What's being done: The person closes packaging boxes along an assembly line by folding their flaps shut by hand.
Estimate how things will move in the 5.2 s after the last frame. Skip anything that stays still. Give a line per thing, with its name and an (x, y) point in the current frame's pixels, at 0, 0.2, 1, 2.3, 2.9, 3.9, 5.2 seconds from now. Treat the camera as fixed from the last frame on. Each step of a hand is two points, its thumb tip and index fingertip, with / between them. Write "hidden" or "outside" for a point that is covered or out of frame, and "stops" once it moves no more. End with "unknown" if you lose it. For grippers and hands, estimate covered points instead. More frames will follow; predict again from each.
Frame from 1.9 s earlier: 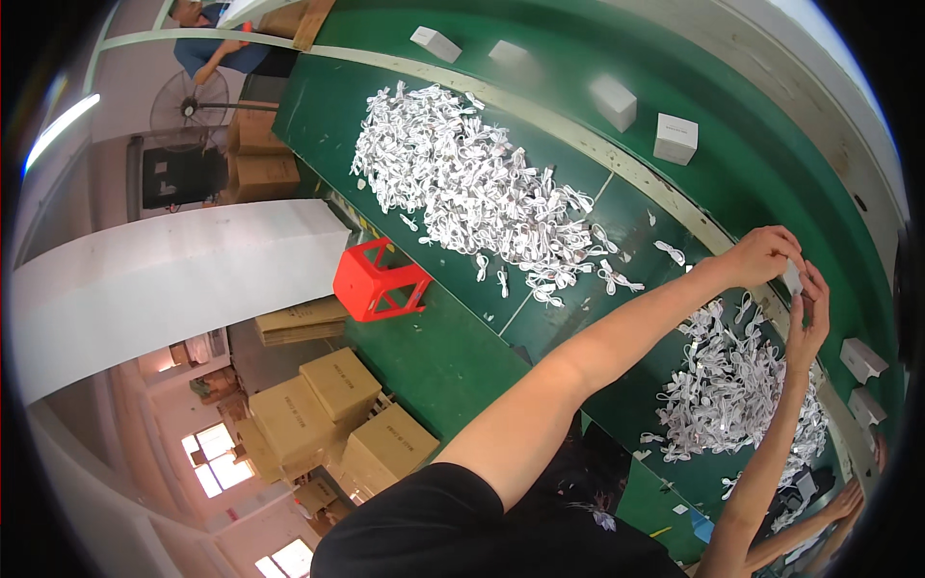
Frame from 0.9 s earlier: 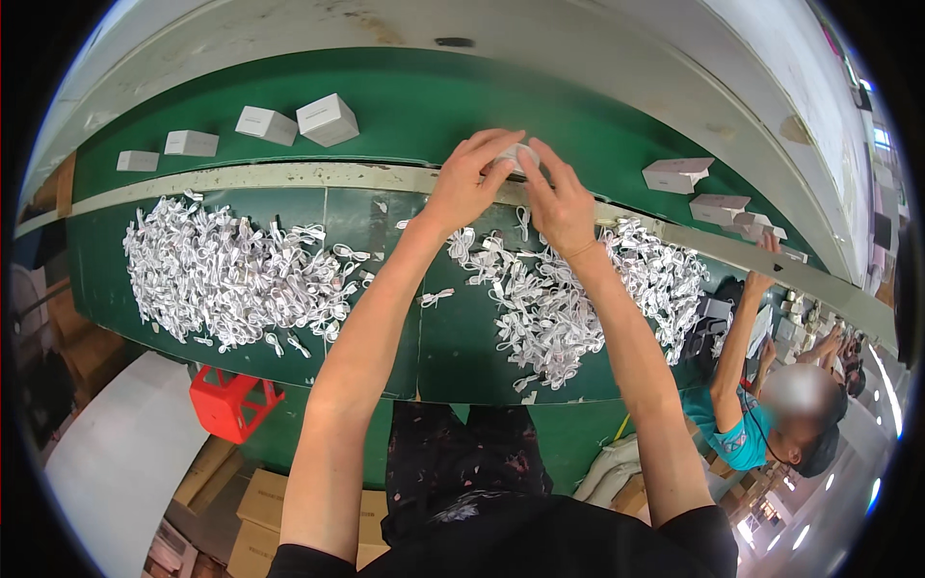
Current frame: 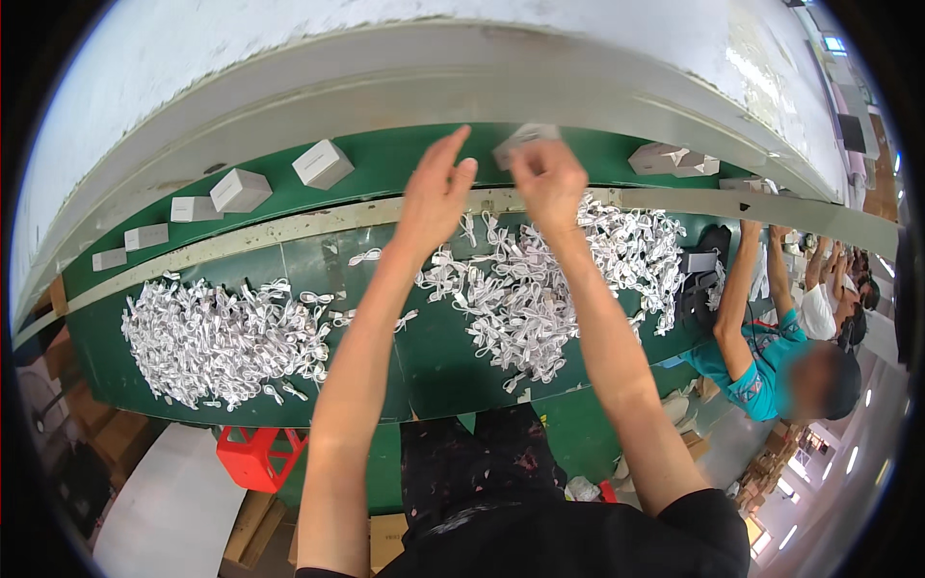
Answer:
small white packaging box: (526, 142) (506, 143) (481, 154) hidden hidden hidden hidden
left hand: (472, 160)/(468, 131) (491, 156)/(489, 130) (454, 140)/(459, 139) (397, 146)/(389, 134) (529, 152)/(519, 141) (474, 160)/(467, 148) (479, 160)/(484, 136)
right hand: (516, 151)/(525, 158) (511, 166)/(505, 156) (499, 137)/(503, 130) (617, 152)/(626, 149) (578, 138)/(579, 136) (502, 161)/(505, 139) (598, 129)/(610, 133)

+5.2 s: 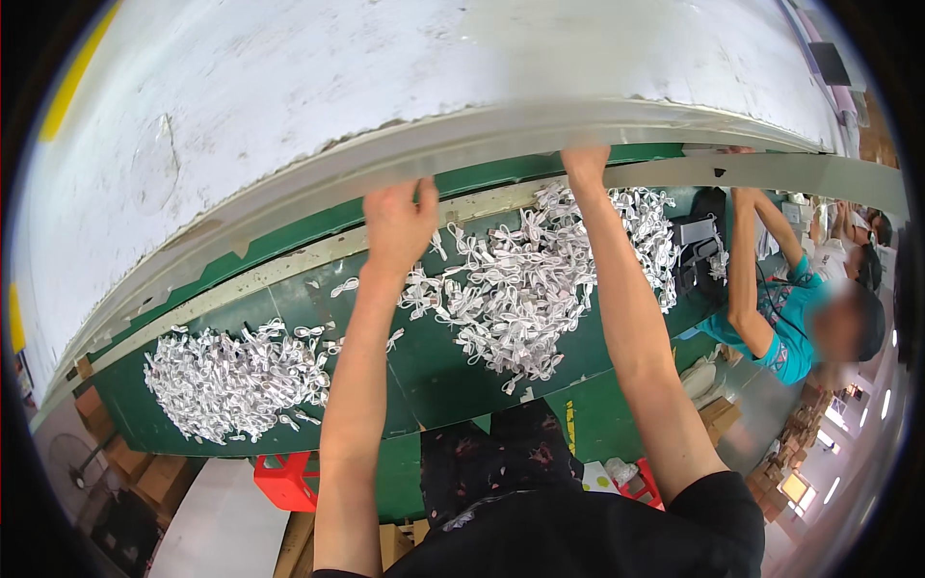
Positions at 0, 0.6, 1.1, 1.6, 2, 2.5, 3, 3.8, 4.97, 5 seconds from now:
small white packaging box: hidden (468, 175) (449, 181) (424, 186) (398, 195) (373, 199) hidden hidden hidden hidden
left hand: (425, 177)/(425, 153) (447, 160)/(437, 151) (414, 170)/(418, 160) (424, 187)/(421, 163) (413, 186)/(410, 166) (391, 193)/(388, 180) (302, 194)/(288, 182) (418, 196)/(418, 189) (413, 201)/(410, 175) (412, 201)/(409, 174)
right hand: (553, 114)/(568, 115) (480, 145)/(468, 144) (469, 171)/(458, 154) (445, 191)/(436, 166) (438, 192)/(423, 173) (441, 213)/(397, 183) (579, 117)/(608, 99) (465, 170)/(465, 166) (452, 203)/(417, 180) (454, 203)/(415, 180)

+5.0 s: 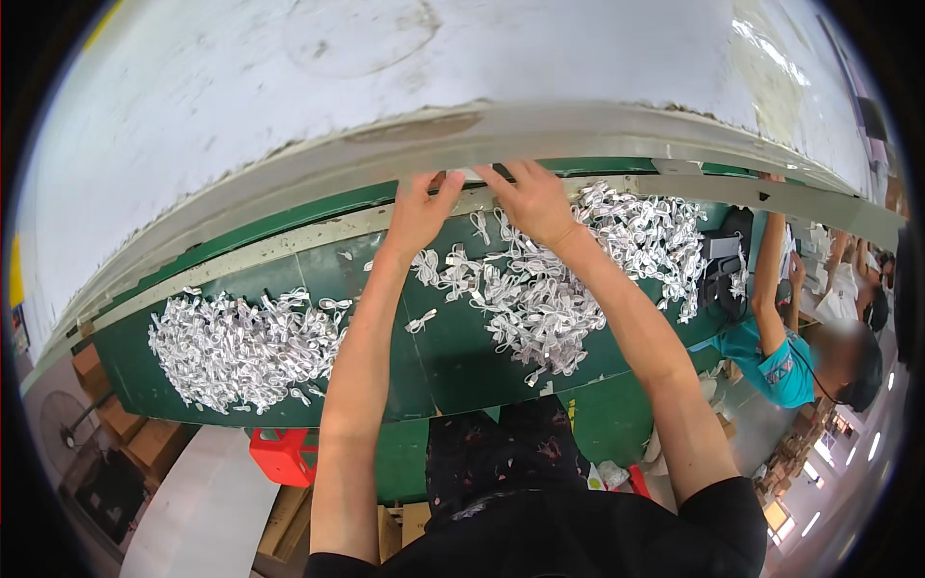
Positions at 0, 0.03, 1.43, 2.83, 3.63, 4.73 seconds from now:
small white packaging box: (467, 175) (464, 175) (249, 223) stops
small white packaging box: hidden hidden (497, 150) (477, 164) (462, 151) (410, 167)
left hand: (464, 182)/(463, 155) (463, 181)/(462, 153) (491, 150)/(474, 125) (485, 169)/(471, 143) (454, 161)/(446, 142) (401, 174)/(399, 156)
right hand: (502, 189)/(472, 161) (503, 189)/(470, 160) (494, 105)/(494, 97) (503, 156)/(508, 145) (506, 138)/(503, 118) (422, 159)/(417, 151)

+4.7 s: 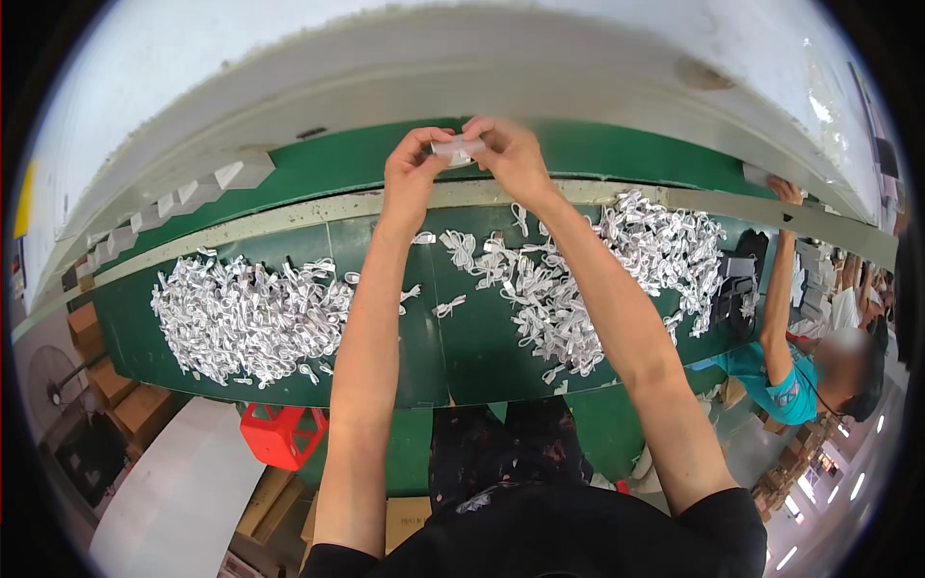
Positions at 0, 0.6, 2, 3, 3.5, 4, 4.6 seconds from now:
small white packaging box: (457, 150) (436, 155) (362, 165) hidden hidden hidden hidden
left hand: (447, 156)/(449, 138) (433, 169)/(428, 129) (351, 169)/(353, 141) (292, 174)/(283, 162) (458, 194)/(455, 181) (441, 200)/(440, 188) (492, 159)/(495, 148)
right hand: (470, 145)/(465, 136) (453, 166)/(439, 146) (386, 184)/(374, 156) (668, 134)/(673, 132) (620, 156)/(625, 155) (542, 182)/(543, 175) (554, 164)/(557, 154)

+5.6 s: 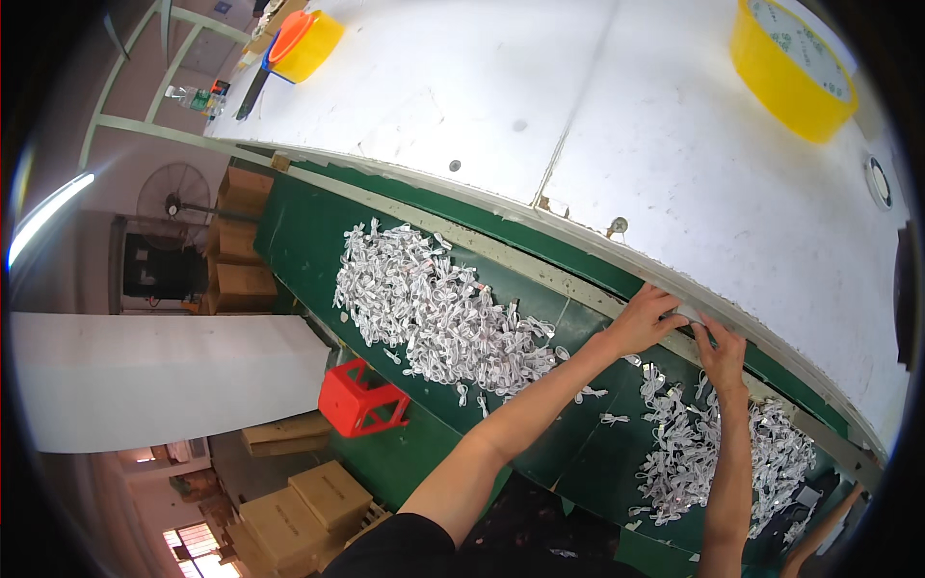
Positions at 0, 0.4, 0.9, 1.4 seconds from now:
small white packaging box: (688, 315) (671, 310) (674, 297) (668, 291)
left hand: (679, 325)/(686, 304) (669, 314)/(675, 299) (669, 299)/(672, 267) (662, 320)/(673, 274)
right hand: (697, 331)/(703, 315) (689, 328)/(686, 307) (688, 334)/(679, 295) (673, 328)/(691, 284)

